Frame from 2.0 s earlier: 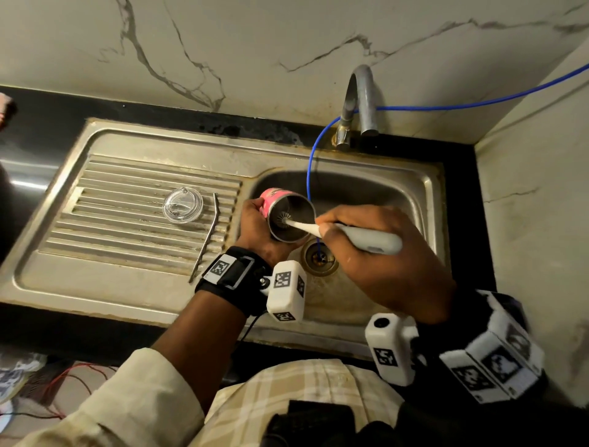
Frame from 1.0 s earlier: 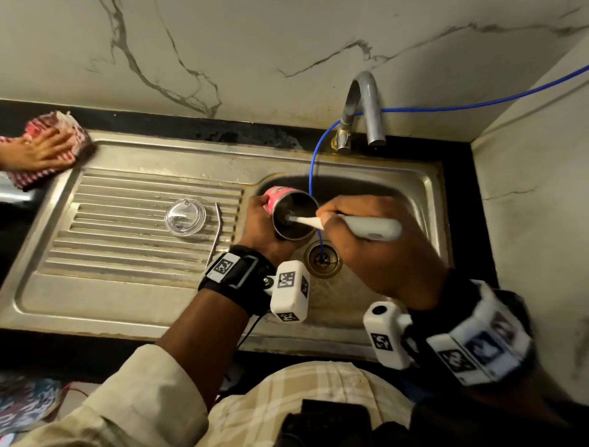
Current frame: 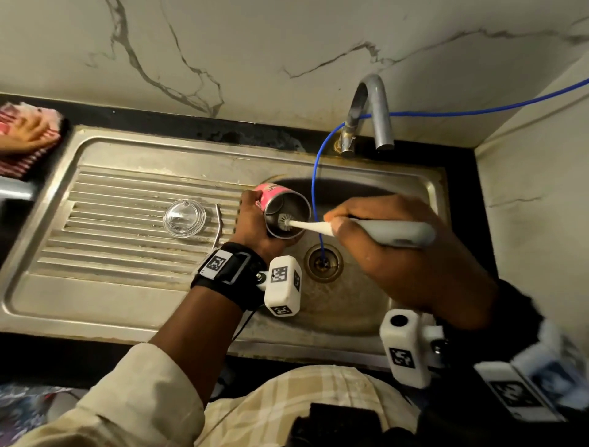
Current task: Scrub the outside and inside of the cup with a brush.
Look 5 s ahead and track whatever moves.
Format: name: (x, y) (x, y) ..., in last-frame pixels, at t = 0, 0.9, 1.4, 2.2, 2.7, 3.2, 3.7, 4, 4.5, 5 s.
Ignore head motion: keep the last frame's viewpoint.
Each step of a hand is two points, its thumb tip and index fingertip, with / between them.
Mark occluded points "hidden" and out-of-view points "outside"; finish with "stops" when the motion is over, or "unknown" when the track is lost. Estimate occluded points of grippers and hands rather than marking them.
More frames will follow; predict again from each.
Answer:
grey and white bottle brush: (354, 229) (371, 243) (352, 245) (385, 268) (394, 266) (363, 258) (346, 246) (375, 253) (394, 259) (381, 250)
left hand: (262, 188)/(291, 196) (266, 192)/(288, 200) (275, 191)/(295, 200) (270, 185)/(291, 198) (275, 185)/(294, 201) (259, 187)/(291, 198) (266, 189)/(300, 204) (264, 184)/(294, 199) (264, 188)/(294, 207) (260, 192)/(292, 205)
right hand: (338, 219)/(333, 235) (350, 234)/(344, 253) (334, 238)/(334, 251) (371, 258)/(356, 258) (376, 260)/(361, 264) (342, 252)/(335, 260) (330, 239)/(327, 250) (359, 243)/(347, 255) (376, 249)/(360, 260) (360, 242)/(350, 257)

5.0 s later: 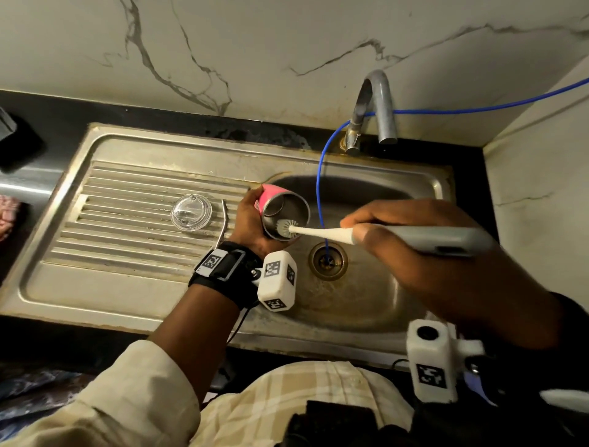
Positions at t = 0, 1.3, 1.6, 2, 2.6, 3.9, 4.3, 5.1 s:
pink steel tumbler cup: (283, 212) (281, 212) (291, 210) (288, 209) (287, 209) (299, 211) (279, 214) (293, 213)
grey and white bottle brush: (379, 237) (386, 246) (346, 233) (372, 240) (373, 241) (354, 231) (383, 238) (347, 225)
left hand: (265, 186)/(297, 200) (263, 182)/(297, 199) (271, 187)/(304, 200) (266, 184)/(298, 199) (270, 186)/(296, 200) (280, 186)/(310, 204) (266, 185)/(292, 203) (274, 188)/(305, 206)
right hand: (359, 228)/(349, 243) (369, 236)/(351, 245) (332, 222)/(324, 231) (358, 230)/(346, 243) (359, 231)/(349, 245) (344, 220)/(337, 231) (369, 227)/(359, 242) (334, 214)/(329, 229)

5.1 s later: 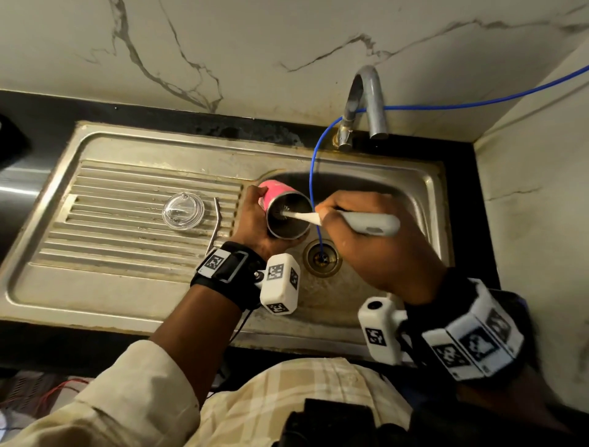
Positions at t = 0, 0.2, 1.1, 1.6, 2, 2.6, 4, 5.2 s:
pink steel tumbler cup: (286, 210) (280, 214) (287, 216) (283, 215) (278, 213) (292, 208) (291, 224) (294, 230)
grey and white bottle brush: (339, 220) (349, 224) (340, 232) (344, 247) (344, 242) (331, 232) (336, 239) (354, 244)
left hand: (266, 185)/(297, 203) (263, 188)/(289, 204) (267, 186)/(303, 204) (268, 188)/(294, 203) (263, 188)/(289, 201) (277, 186)/(301, 195) (279, 200)/(311, 217) (280, 205)/(311, 220)
right hand: (325, 209)/(321, 225) (334, 216)/(328, 234) (323, 223)/(325, 240) (329, 239)/(330, 250) (332, 236)/(330, 244) (318, 224)/(313, 228) (320, 226)/(324, 243) (343, 233)/(342, 249)

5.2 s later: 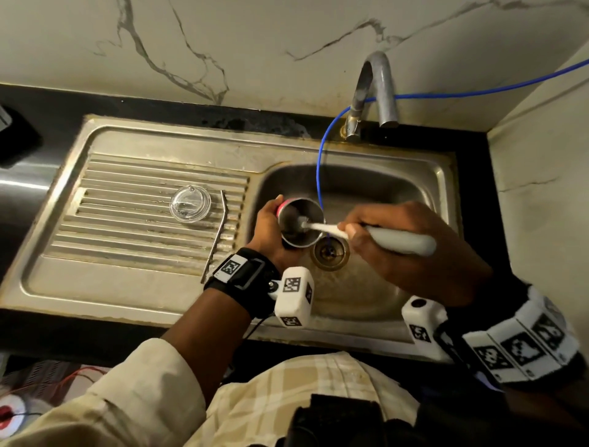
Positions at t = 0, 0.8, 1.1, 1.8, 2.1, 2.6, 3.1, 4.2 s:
pink steel tumbler cup: (300, 222) (287, 215) (280, 209) (292, 200) (299, 199) (286, 206) (300, 210) (294, 206)
grey and white bottle brush: (363, 235) (375, 247) (386, 257) (364, 257) (341, 255) (359, 237) (352, 224) (347, 223)
left hand: (286, 197)/(317, 211) (270, 194)/(299, 200) (262, 188)/(291, 195) (274, 176)/(300, 183) (282, 177)/(313, 185) (269, 186)/(296, 192) (285, 185)/(315, 195) (277, 186)/(306, 192)
right hand: (351, 223)/(349, 240) (366, 233)/(354, 243) (373, 241)/(359, 251) (347, 244)/(338, 248) (324, 252)/(322, 252) (344, 228)/(345, 241) (337, 214)/(339, 226) (336, 212)/(338, 228)

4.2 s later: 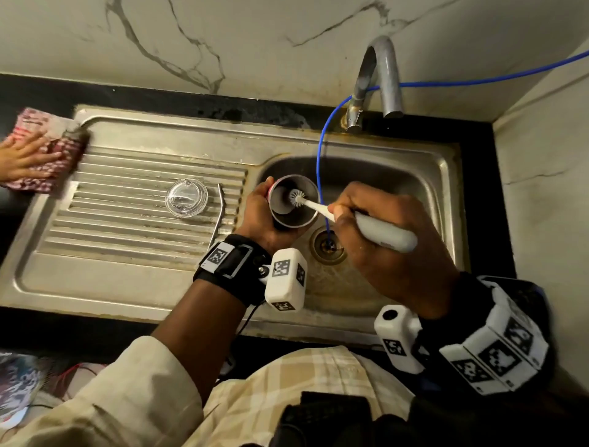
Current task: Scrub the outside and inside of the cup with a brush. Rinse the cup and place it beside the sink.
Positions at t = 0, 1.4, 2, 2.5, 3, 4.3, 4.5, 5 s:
pink steel tumbler cup: (294, 201) (293, 205) (294, 204) (294, 200) (321, 200) (312, 200) (315, 199) (341, 178)
grey and white bottle brush: (350, 220) (346, 224) (337, 220) (376, 221) (546, 219) (487, 191) stops
left hand: (276, 180)/(306, 186) (274, 181)/(308, 190) (279, 184)/(306, 194) (275, 176)/(307, 186) (308, 168)/(331, 182) (307, 169)/(318, 184) (310, 169)/(316, 181) (353, 171)/(333, 159)
right hand: (339, 209)/(340, 225) (332, 212)/(335, 230) (320, 213)/(331, 229) (363, 212)/(357, 221) (521, 214)/(522, 214) (341, 158)/(354, 120) (343, 163)/(355, 108) (361, 151)/(352, 151)

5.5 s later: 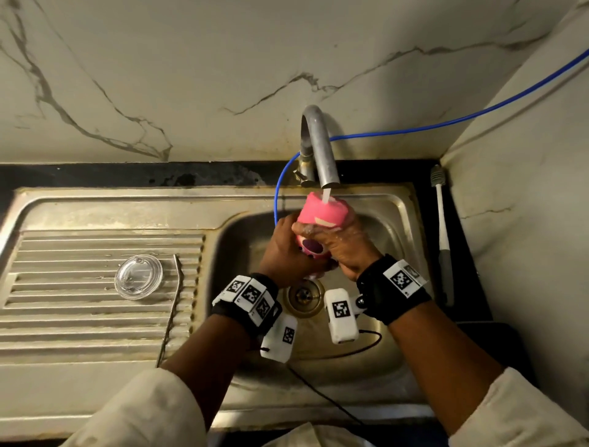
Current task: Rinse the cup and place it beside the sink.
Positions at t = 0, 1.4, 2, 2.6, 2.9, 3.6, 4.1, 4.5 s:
pink steel tumbler cup: (318, 226) (326, 220) (331, 227) (322, 234) (312, 235) (318, 223) (328, 227) (319, 221)
left hand: (338, 262)/(313, 225) (327, 251)/(309, 206) (326, 255)/(318, 205) (321, 262)/(314, 212) (309, 275)/(307, 239) (318, 234)/(308, 219) (335, 243)/(323, 204) (301, 216)/(304, 215)
right hand: (295, 230)/(312, 203) (336, 189)/(336, 192) (342, 191)/(338, 200) (334, 195)/(326, 218) (311, 214)/(322, 205) (334, 190)/(336, 178) (349, 207)/(327, 223) (323, 218)/(343, 191)

